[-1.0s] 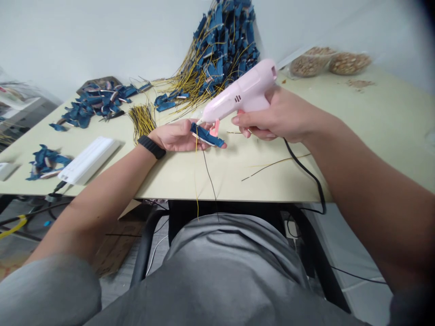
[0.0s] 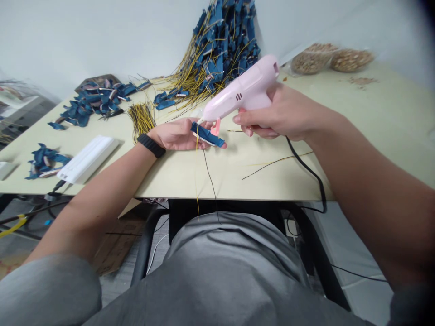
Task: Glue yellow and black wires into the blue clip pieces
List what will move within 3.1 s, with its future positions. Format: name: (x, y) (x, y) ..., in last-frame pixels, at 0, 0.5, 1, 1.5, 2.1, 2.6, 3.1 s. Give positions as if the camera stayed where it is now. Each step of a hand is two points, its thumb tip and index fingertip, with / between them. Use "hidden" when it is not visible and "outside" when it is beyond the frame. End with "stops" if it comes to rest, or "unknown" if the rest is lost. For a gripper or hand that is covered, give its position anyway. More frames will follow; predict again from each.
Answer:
pink hot glue gun: (247, 88) (248, 90) (249, 91) (249, 94) (248, 96) (250, 96) (254, 96)
right hand: (222, 130)/(244, 125) (226, 132)/(246, 127) (226, 132)/(242, 126) (230, 130)/(240, 128) (235, 131)/(240, 127) (236, 130)/(245, 129) (237, 130)/(250, 132)

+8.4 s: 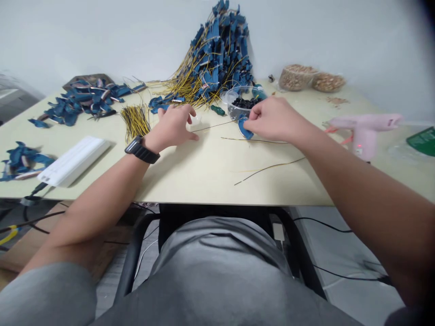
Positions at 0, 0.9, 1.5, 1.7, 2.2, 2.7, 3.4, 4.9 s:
blue clip piece with wires: (245, 128) (240, 150) (234, 152) (233, 152) (234, 152) (239, 152) stops
left hand: (200, 142)/(194, 122) (242, 167)/(244, 136) (232, 168)/(239, 144) (231, 168)/(239, 144) (232, 169)/(240, 144) (239, 173)/(243, 140) (202, 150)/(209, 133) unknown
right hand: (249, 127)/(251, 131) (241, 150)/(246, 154) (243, 143)/(244, 141) (243, 146)/(242, 141) (240, 147)/(243, 143) (240, 151)/(249, 139) (233, 169)/(232, 137) (231, 143)/(243, 124)

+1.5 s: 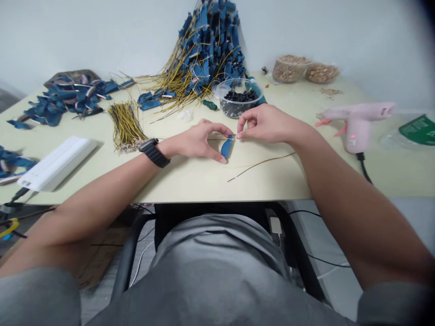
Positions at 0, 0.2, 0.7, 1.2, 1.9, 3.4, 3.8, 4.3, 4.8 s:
left hand: (225, 165)/(232, 139) (224, 164)/(232, 140) (226, 166)/(233, 140) (233, 169)/(236, 136) (194, 147)/(201, 130) unknown
right hand: (237, 139)/(238, 136) (236, 141)/(236, 137) (233, 143)/(236, 138) (233, 147)/(243, 134) (227, 166)/(225, 133) (223, 138)/(236, 118) (219, 142)/(228, 121) (219, 138)/(230, 120) (219, 139)/(232, 123)

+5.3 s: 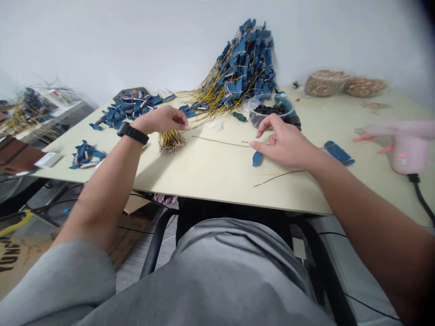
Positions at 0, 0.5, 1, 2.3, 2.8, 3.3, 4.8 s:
right hand: (250, 145)/(261, 134) (250, 145)/(261, 135) (247, 146)/(261, 135) (250, 147)/(261, 136) (249, 146)/(260, 137) (255, 137)/(264, 132) (244, 131)/(258, 138)

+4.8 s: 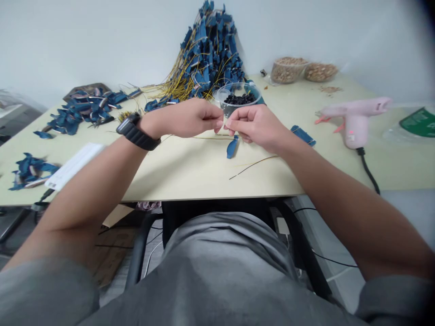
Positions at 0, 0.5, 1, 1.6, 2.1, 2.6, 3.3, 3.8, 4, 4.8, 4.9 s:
blue clip piece with wires: (232, 148) (232, 148) (232, 148) (232, 148) (232, 146) (233, 145) (234, 145) (228, 143) stops
thin yellow and black wire: (224, 127) (223, 129) (223, 137) (230, 149) (224, 149) (225, 150) (233, 151) (228, 148) stops
left hand: (221, 132)/(211, 134) (223, 131)/(213, 136) (219, 140)/(212, 145) (229, 157)/(216, 156) (233, 165)/(240, 133) (240, 164)/(228, 149) (241, 151)/(229, 153) (230, 151)/(222, 150) (227, 151)/(221, 149) stops
right hand: (212, 123)/(228, 130) (214, 134)/(225, 133) (223, 137)/(230, 139) (234, 151)/(239, 154) (240, 152)/(238, 155) (239, 151)/(237, 155) (239, 151)/(237, 156) (232, 148)/(230, 154) stops

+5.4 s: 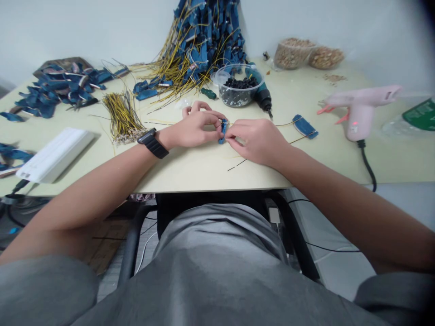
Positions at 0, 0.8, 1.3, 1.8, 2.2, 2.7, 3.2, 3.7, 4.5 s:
left hand: (223, 139)/(218, 138) (222, 138)/(217, 138) (222, 142)/(217, 138) (220, 143)/(217, 139) (220, 143)/(217, 138) (216, 147)/(217, 141) stops
right hand: (228, 138)/(222, 142) (228, 137)/(220, 141) (227, 137)/(220, 138) (228, 137)/(220, 139) (226, 137)/(218, 139) (220, 137)/(229, 140) (218, 144)/(225, 144) (225, 142)/(222, 148) (219, 140)/(222, 146)

